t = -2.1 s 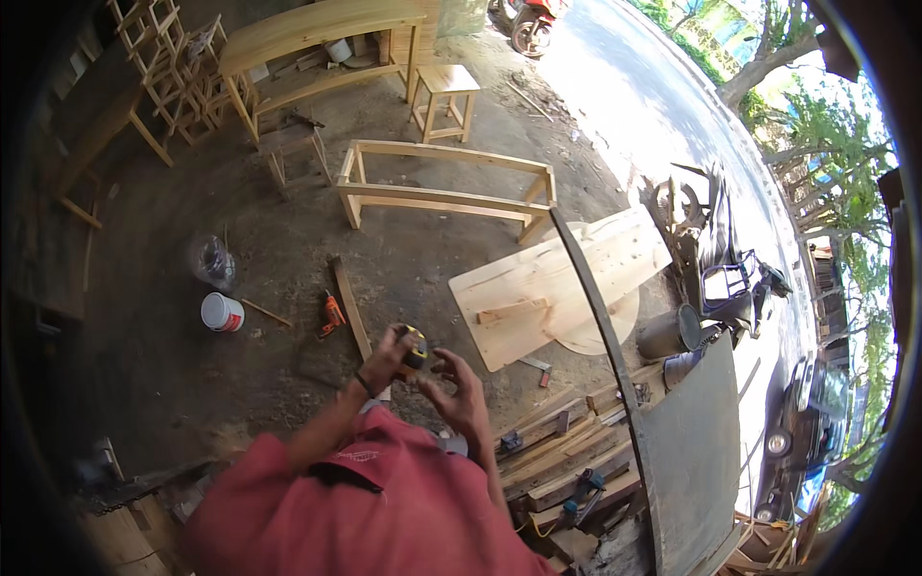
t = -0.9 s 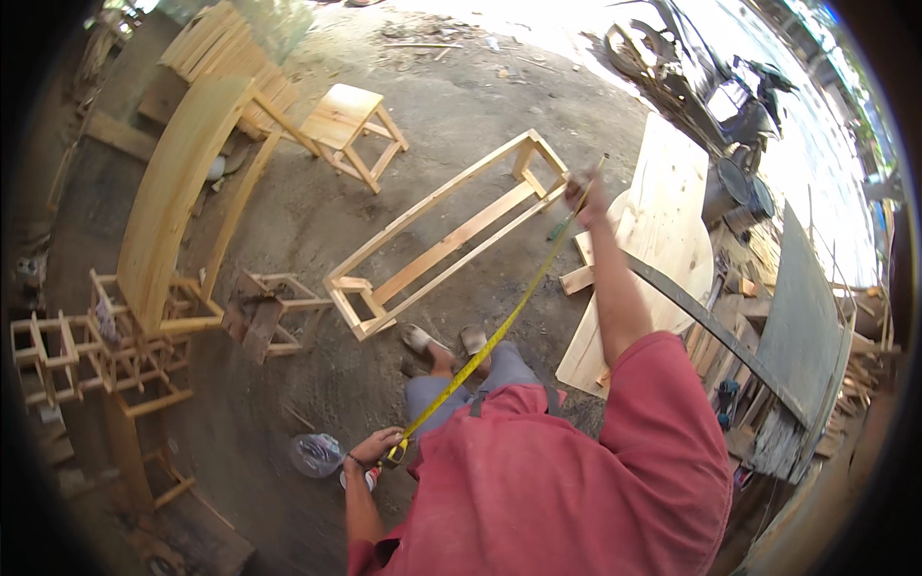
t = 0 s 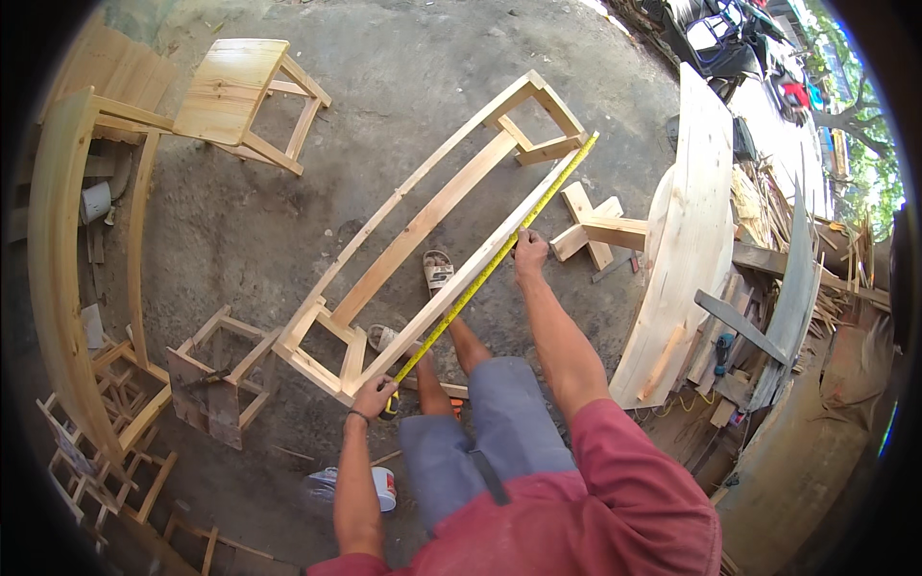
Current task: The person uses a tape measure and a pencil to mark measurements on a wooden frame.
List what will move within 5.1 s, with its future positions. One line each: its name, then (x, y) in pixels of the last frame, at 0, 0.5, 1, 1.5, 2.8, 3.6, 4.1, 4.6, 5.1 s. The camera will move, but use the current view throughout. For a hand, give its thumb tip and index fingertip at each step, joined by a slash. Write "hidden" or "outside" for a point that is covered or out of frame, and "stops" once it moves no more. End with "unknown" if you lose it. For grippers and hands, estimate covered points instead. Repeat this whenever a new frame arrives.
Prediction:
yellow and black tape measure: (389, 405) (295, 393) (284, 379) (272, 360) (266, 385) (265, 378) (266, 384) stops
left hand: (395, 386)/(394, 388) (296, 384)/(296, 387) (286, 365)/(285, 372) (278, 356)/(277, 364) (279, 364)/(278, 365) (275, 359)/(273, 372) stops
right hand: (521, 227)/(516, 233) (449, 172)/(446, 182) (449, 162)/(449, 169) (446, 157)/(448, 163) (445, 156)/(448, 158) (444, 154)/(450, 157) (442, 154)/(448, 157) (441, 155)/(446, 158) (441, 283)/(442, 274)

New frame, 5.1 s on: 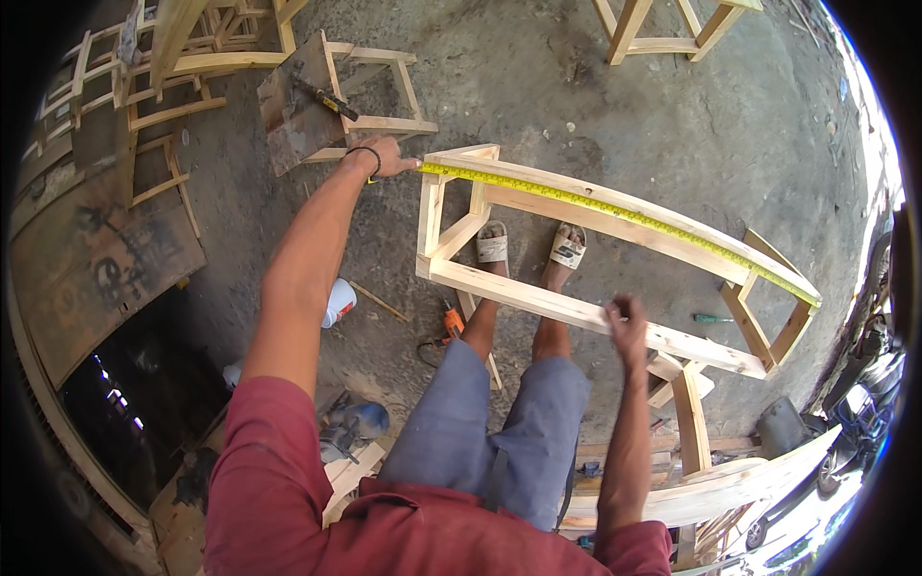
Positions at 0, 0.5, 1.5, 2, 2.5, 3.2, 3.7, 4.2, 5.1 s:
yellow and black tape measure: (377, 176) (396, 187) (381, 381) (315, 422) (329, 439) (297, 417) (287, 407) (232, 379) (197, 325)
left hand: (417, 165)/(389, 163) (413, 183)/(384, 179) (381, 396)/(394, 387) (304, 414)/(327, 417) (318, 437)/(330, 430) (289, 414)/(298, 414) (284, 403)/(286, 405) (234, 381)/(234, 377) (201, 332)/(197, 320)
right hand: (609, 308)/(616, 302) (591, 387)/(593, 385) (493, 110)/(427, 120) (209, 306)/(214, 303) (285, 320)/(288, 314) (237, 315)/(242, 312) (233, 338)/(233, 334) (275, 441)/(276, 439) (288, 446)/(288, 443)

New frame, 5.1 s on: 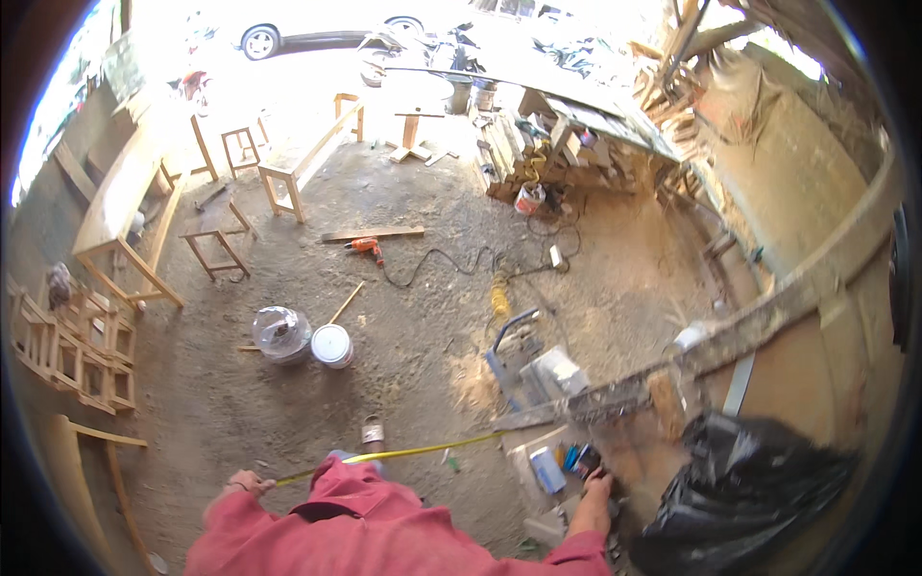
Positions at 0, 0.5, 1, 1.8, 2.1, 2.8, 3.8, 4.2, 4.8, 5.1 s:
yellow and black tape measure: (259, 487) (224, 354) (242, 266) (240, 251) (242, 280) (261, 185) (300, 125) (295, 130) (268, 144) (261, 156)
black pencil: hidden hidden hidden (496, 344) (463, 271) (381, 164) (331, 96) (323, 101) (322, 109) (320, 118)
left hand: (271, 482)/(257, 488) (234, 352)/(216, 360) (252, 265)/(231, 267) (266, 240)/(247, 258) (259, 262)/(252, 283) (266, 170)/(265, 185) (302, 118)/(301, 129) (297, 127)/(297, 137) (274, 152)/(271, 162) (266, 173)/(263, 181)
right hand: (600, 466)/(600, 475) (603, 475)/(602, 484) (556, 446)/(552, 455) (500, 328)/(496, 334) (461, 262)/(459, 268) (383, 169)/(382, 172) (328, 96)/(327, 104) (320, 104)/(319, 110) (316, 112)/(318, 116) (314, 123)/(316, 126)

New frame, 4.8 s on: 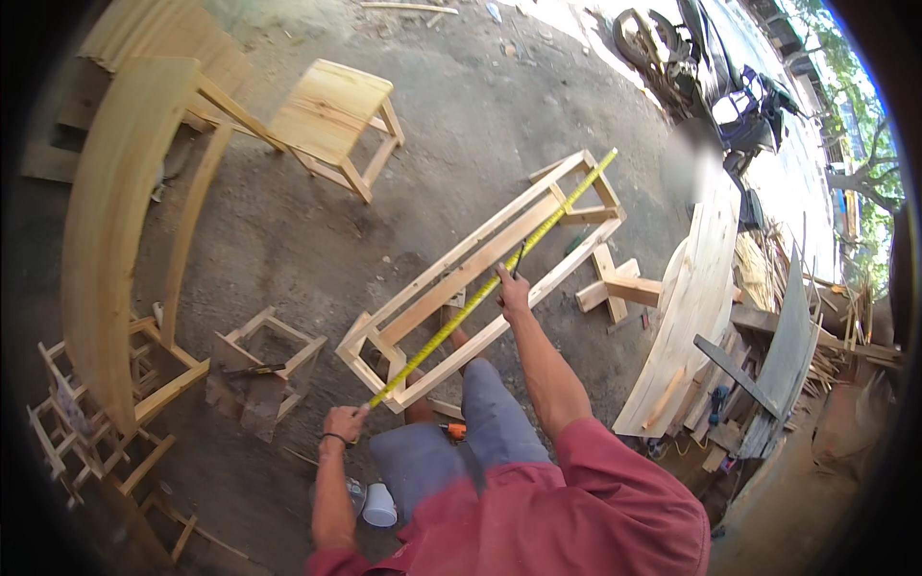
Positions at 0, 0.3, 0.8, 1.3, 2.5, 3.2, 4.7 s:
yellow and black tape measure: (356, 423) (340, 386) (336, 373) (328, 363) (331, 345) (328, 350) (328, 354)
black pencil: (519, 259) (503, 245) (491, 243) (499, 234) (532, 211) (516, 225) (513, 223)
left hand: (367, 409)/(359, 416) (348, 383)/(340, 392) (341, 376)/(334, 385) (335, 367)/(326, 378) (329, 366)/(320, 381) stops
right hand: (500, 264)/(499, 275) (486, 253)/(486, 263) (475, 250)/(474, 259) (484, 245)/(484, 251) (515, 208)/(509, 211) (488, 234)/(489, 232) (487, 232)/(489, 230)

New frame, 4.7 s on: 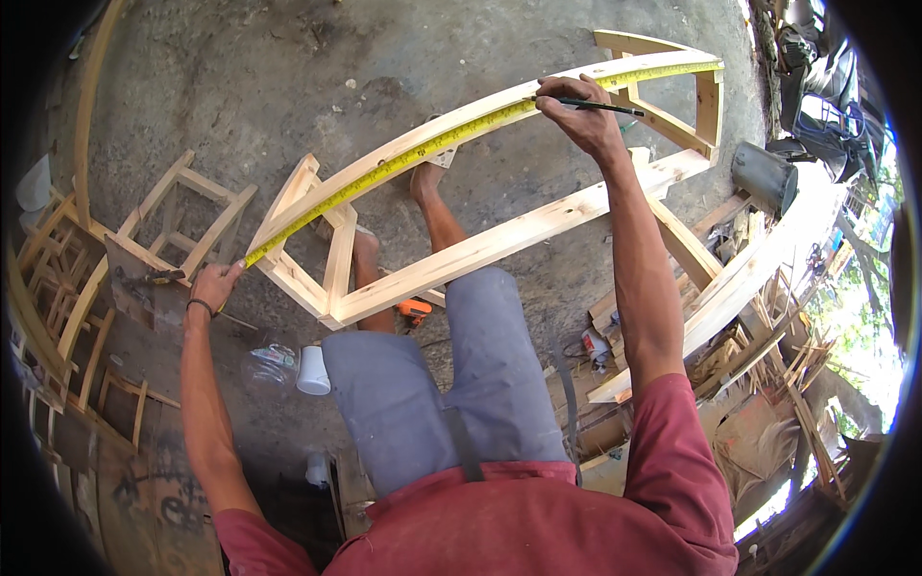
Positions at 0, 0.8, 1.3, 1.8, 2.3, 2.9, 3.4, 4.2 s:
yellow and black tape measure: (223, 285) (225, 287) (225, 288) (227, 287) (227, 287) (226, 286) (237, 321) (299, 379)
black pencil: (594, 105) (587, 104) (586, 103) (589, 102) (590, 101) (591, 101) (618, 163) (612, 190)
left hand: (241, 263)/(228, 287) (241, 263)/(230, 285) (241, 263)/(229, 285) (243, 264)/(230, 284) (243, 263)/(229, 286) (241, 262)/(228, 286) (250, 308)/(239, 318) (325, 357)/(318, 360)
right hand: (541, 101)/(543, 96) (539, 102)/(541, 96) (540, 101)/(543, 95) (540, 101)/(542, 97) (541, 101)/(543, 96) (540, 102)/(543, 96) (622, 128)/(612, 120) (595, 124)/(584, 118)

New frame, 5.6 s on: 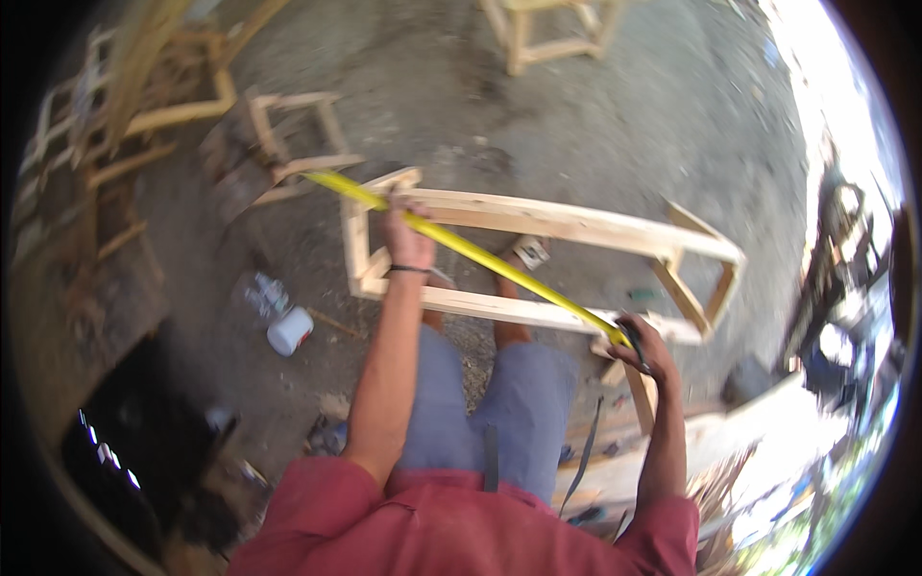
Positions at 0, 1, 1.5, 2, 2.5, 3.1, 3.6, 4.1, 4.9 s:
yellow and black tape measure: (625, 338) (617, 224) (643, 227) (641, 226) (643, 227) (645, 228) (643, 231) (634, 251) (486, 314)
black pencil: (638, 351) (630, 243) (650, 244) (647, 244) (648, 244) (641, 254) (630, 261) (632, 272) (504, 352)
left hand: (382, 195)/(397, 188) (345, 187)/(348, 185) (336, 186)/(341, 187) (335, 186)/(337, 186) (338, 186)/(334, 183) (350, 194)/(336, 185) (349, 193)/(334, 183) (352, 191)/(336, 182) (493, 323)/(492, 306)
right hand: (611, 351)/(619, 322) (610, 235)/(612, 209) (638, 239)/(641, 213) (636, 236)/(642, 211) (637, 238)/(645, 214) (637, 244)/(651, 217) (635, 246)/(648, 226) (627, 267)/(638, 252) (504, 315)/(490, 307)

